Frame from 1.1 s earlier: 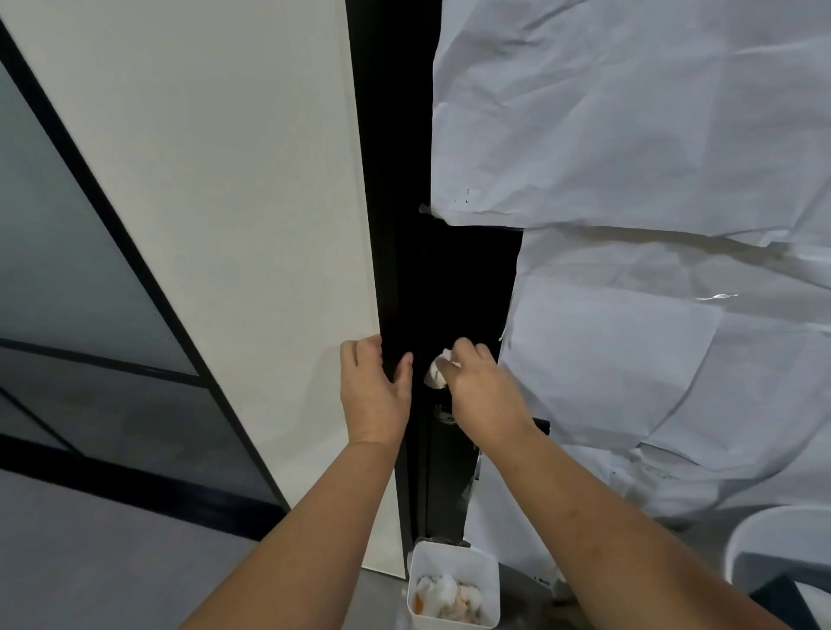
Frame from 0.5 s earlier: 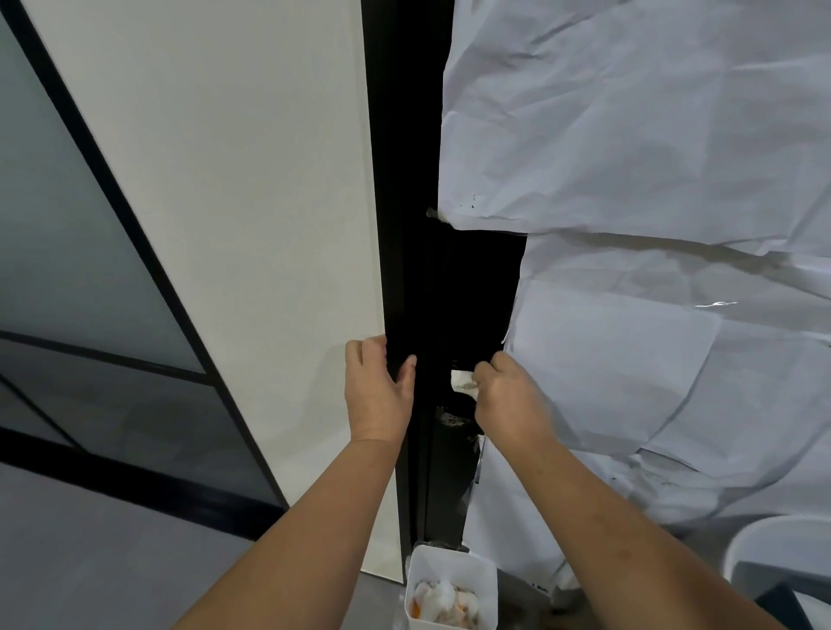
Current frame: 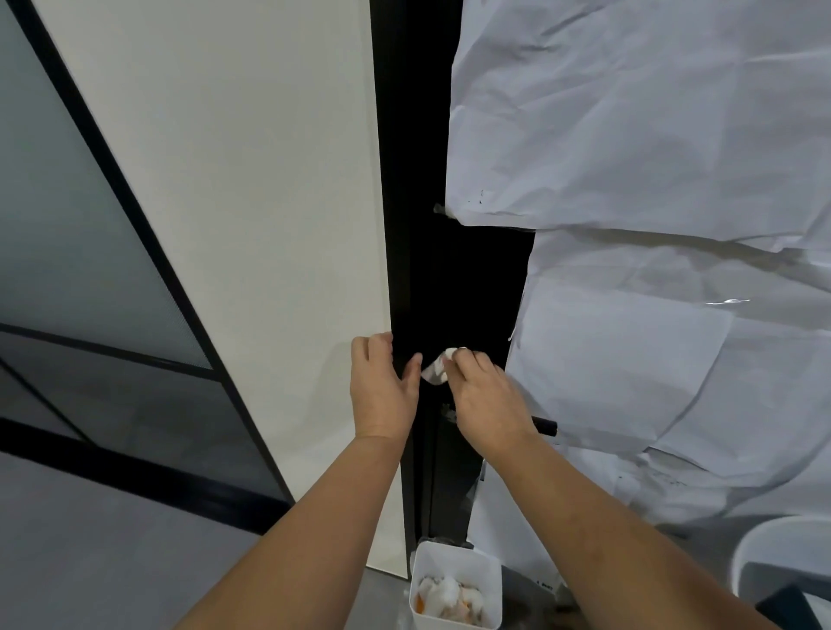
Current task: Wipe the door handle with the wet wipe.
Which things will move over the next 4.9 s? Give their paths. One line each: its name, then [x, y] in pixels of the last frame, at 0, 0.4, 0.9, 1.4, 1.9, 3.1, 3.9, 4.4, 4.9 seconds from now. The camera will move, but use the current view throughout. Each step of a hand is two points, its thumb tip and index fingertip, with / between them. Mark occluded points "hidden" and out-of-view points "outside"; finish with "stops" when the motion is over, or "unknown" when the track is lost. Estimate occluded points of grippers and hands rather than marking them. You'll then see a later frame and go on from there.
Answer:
white wet wipe: [439, 368] [446, 386] [447, 381] [440, 411] [448, 415] [483, 394] [465, 408] [454, 398] [443, 386]
right hand: [461, 393]/[449, 362] [450, 398]/[445, 388] [462, 381]/[459, 372] [472, 435]/[449, 421] [475, 474]/[456, 417] [487, 455]/[476, 402] [488, 430]/[482, 418] [479, 432]/[466, 406] [442, 408]/[448, 399]

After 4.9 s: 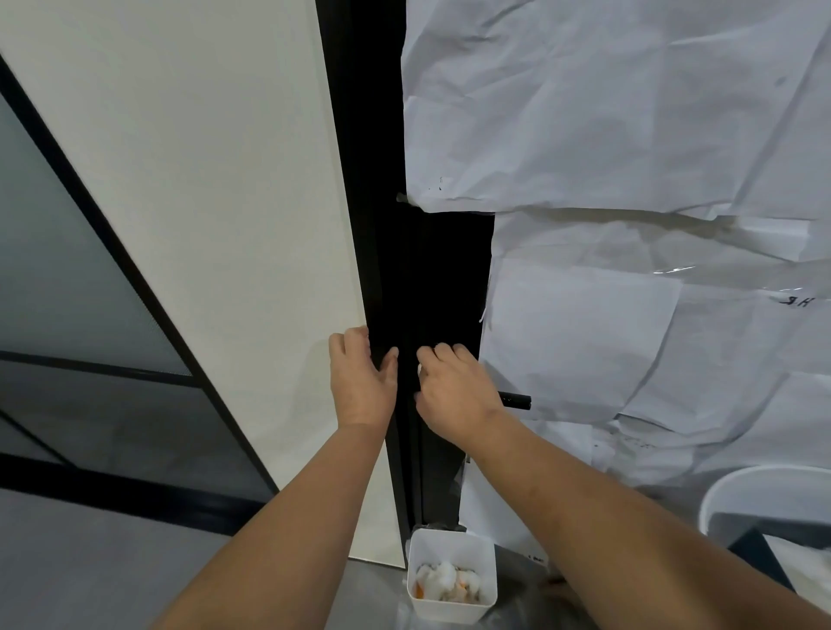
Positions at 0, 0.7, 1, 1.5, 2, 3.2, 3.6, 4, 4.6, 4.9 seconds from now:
white wet wipe: [421, 372] [420, 368] [426, 366] [433, 362] [444, 372] [453, 389] [456, 390] [468, 393] [493, 418] [505, 493]
left hand: [393, 347]/[372, 334] [393, 347]/[372, 334] [392, 348]/[373, 337] [392, 348]/[375, 339] [392, 348]/[374, 339] [447, 392]/[445, 376] [443, 395]/[450, 387] [451, 399]/[456, 396] [475, 420]/[485, 413] [491, 493]/[491, 475]
right hand: [421, 392]/[427, 383] [427, 382]/[424, 378] [433, 372]/[433, 368] [453, 368]/[449, 372] [462, 388]/[452, 381] [470, 383]/[458, 378] [483, 398]/[472, 392] [499, 413]/[487, 403] [529, 435]/[512, 420] [538, 494]/[530, 488]

